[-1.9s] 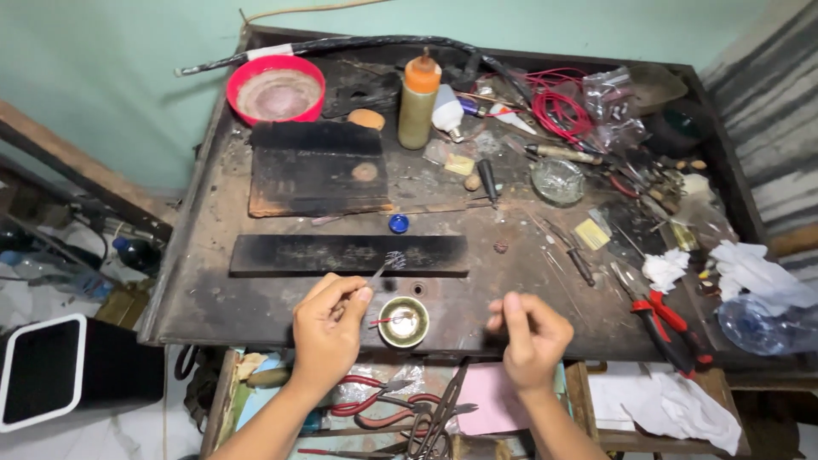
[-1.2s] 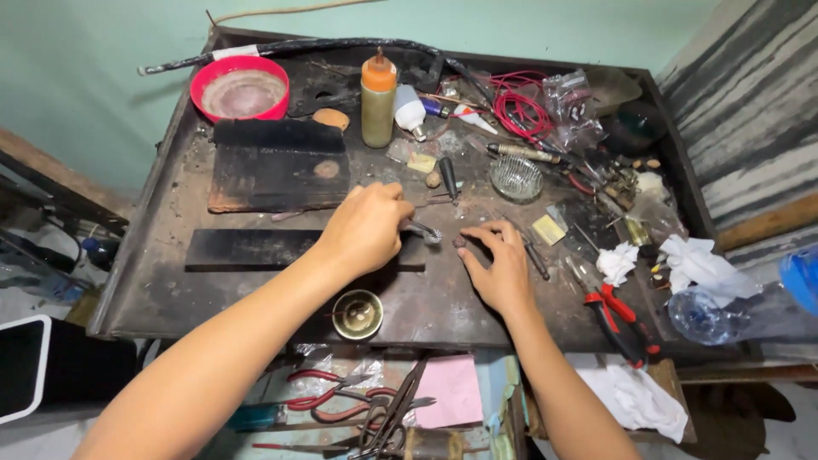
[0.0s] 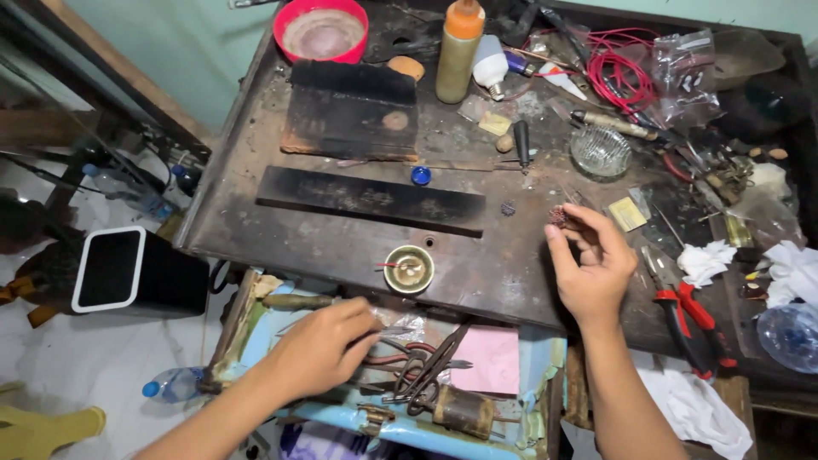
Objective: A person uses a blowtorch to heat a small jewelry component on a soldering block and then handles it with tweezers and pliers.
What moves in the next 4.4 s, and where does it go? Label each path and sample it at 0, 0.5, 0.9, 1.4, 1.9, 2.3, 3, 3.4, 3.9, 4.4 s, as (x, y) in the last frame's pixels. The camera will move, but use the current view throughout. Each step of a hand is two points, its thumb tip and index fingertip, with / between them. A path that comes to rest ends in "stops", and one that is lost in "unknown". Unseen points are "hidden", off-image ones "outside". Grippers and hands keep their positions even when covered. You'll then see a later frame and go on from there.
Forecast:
copper-colored filigree jewelry piece: (559, 216) (504, 214) (493, 222) (510, 223) (509, 225) (498, 224) (498, 228) stops
thin metal tweezers: (383, 332) (299, 319) stops
long dark metal shears: (433, 364) (439, 356) (442, 348) (459, 380) (453, 308) (452, 310) stops
left hand: (376, 335)/(378, 332) (432, 393)/(416, 384) (404, 372)/(411, 368) (400, 376)/(390, 363) (448, 340)/(454, 324) (446, 346)/(451, 332) (445, 343)/(449, 335) stops
right hand: (553, 227)/(568, 207) (497, 230)/(514, 205) (487, 239)/(500, 215) (506, 242)/(522, 216) (506, 244)/(520, 218) (501, 240)/(508, 219) stops

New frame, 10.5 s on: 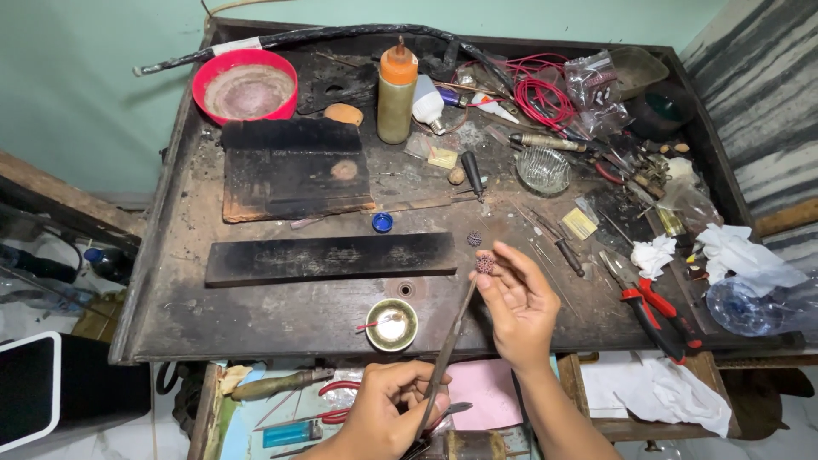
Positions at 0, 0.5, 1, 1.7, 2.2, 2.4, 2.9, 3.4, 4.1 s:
right hand: (481, 279)/(492, 250) (480, 279)/(491, 250) (481, 279)/(482, 260) stops

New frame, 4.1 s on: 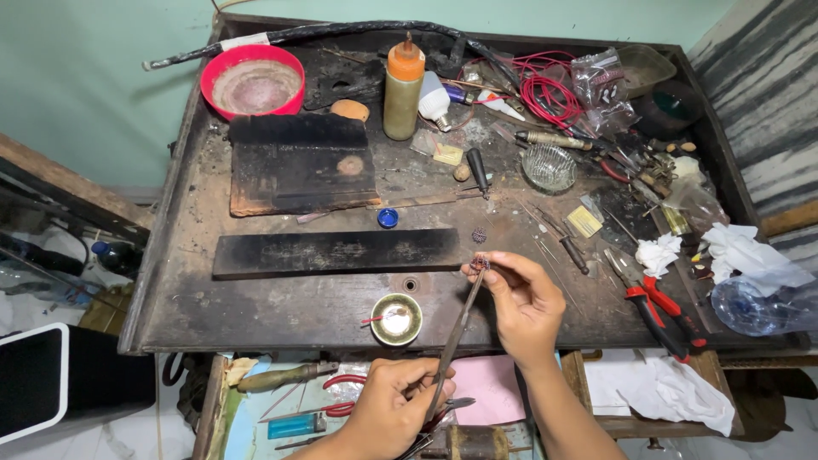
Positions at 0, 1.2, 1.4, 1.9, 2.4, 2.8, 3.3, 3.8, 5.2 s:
copper-colored filigree jewelry piece: (479, 263) (479, 264) (480, 264) (479, 266) (480, 267) (482, 267) (486, 271) (434, 365) (473, 274)
long dark metal shears: (449, 350) (448, 351) (449, 351) (449, 352) (448, 353) (450, 352) (437, 362) (372, 337) (461, 377)
left hand: (452, 384)/(454, 384) (452, 383)/(453, 391) (453, 384)/(456, 387) (453, 387)/(459, 380) (453, 385)/(459, 383) (452, 391)/(458, 385) (440, 394)/(447, 378) (389, 360)/(394, 335) (423, 420)/(440, 411)
right hand: (487, 275)/(490, 259) (488, 272)/(483, 255) (489, 271)/(484, 255) (488, 273)/(482, 258) (487, 275)/(481, 258) (489, 276)/(483, 258) (491, 283)/(485, 264) (444, 359)/(430, 348) (473, 291)/(480, 266)

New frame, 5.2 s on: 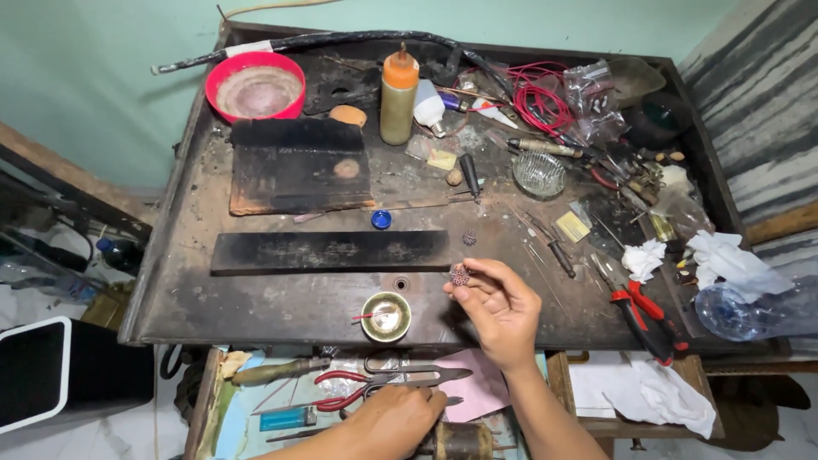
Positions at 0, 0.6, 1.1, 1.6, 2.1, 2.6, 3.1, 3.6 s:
copper-colored filigree jewelry piece: (459, 273) (457, 278) (449, 292) (435, 304) (424, 315) stops
pliers with worn dark red handles: (445, 401) (449, 403) (439, 379) (421, 367) (405, 371) (401, 371) (402, 361) (402, 359)
left hand: (412, 417)/(428, 409) (449, 398)/(458, 403) (438, 366)/(449, 378) (419, 353)/(434, 367) (409, 353)/(425, 367) stops
right hand: (459, 290)/(466, 267) (461, 291)/(458, 268) (457, 301)/(450, 279) (444, 311)/(436, 295) (435, 316)/(426, 307) (432, 320)/(424, 313) stops

